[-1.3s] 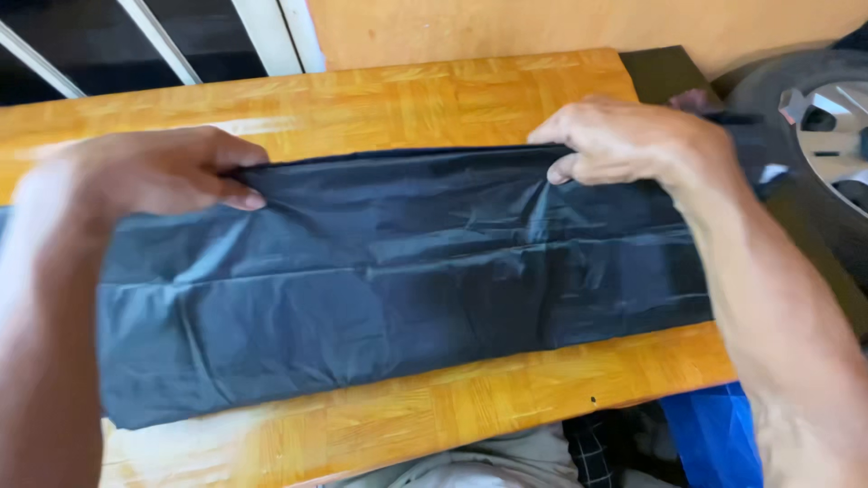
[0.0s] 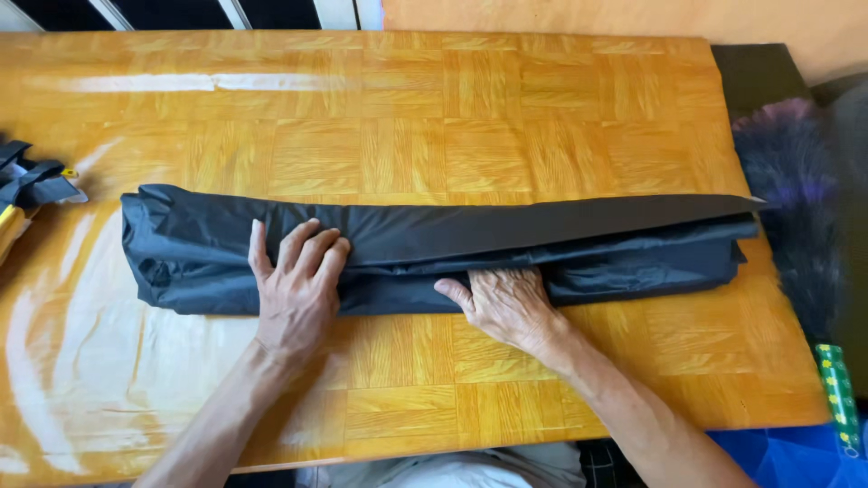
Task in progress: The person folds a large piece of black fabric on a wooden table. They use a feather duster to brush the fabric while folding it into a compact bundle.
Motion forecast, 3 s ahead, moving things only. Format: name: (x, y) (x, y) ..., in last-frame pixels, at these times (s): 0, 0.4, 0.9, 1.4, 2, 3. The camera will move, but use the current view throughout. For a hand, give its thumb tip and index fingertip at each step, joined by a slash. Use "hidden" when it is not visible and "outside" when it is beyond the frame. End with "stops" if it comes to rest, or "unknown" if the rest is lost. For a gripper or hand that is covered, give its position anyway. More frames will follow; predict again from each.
large black fabric sheet: (437, 253) (434, 258) (403, 263) (427, 259) (420, 261) (439, 259)
left hand: (331, 267)/(344, 246) (332, 273)/(348, 254) (336, 271)/(353, 260) (330, 264)/(348, 254) (329, 270)/(344, 252) (345, 253)/(321, 263)
right hand: (447, 292)/(473, 266) (464, 294)/(484, 258) (581, 281)/(608, 257) (515, 308)/(564, 302) (353, 379)/(366, 284) (384, 259)/(350, 223)

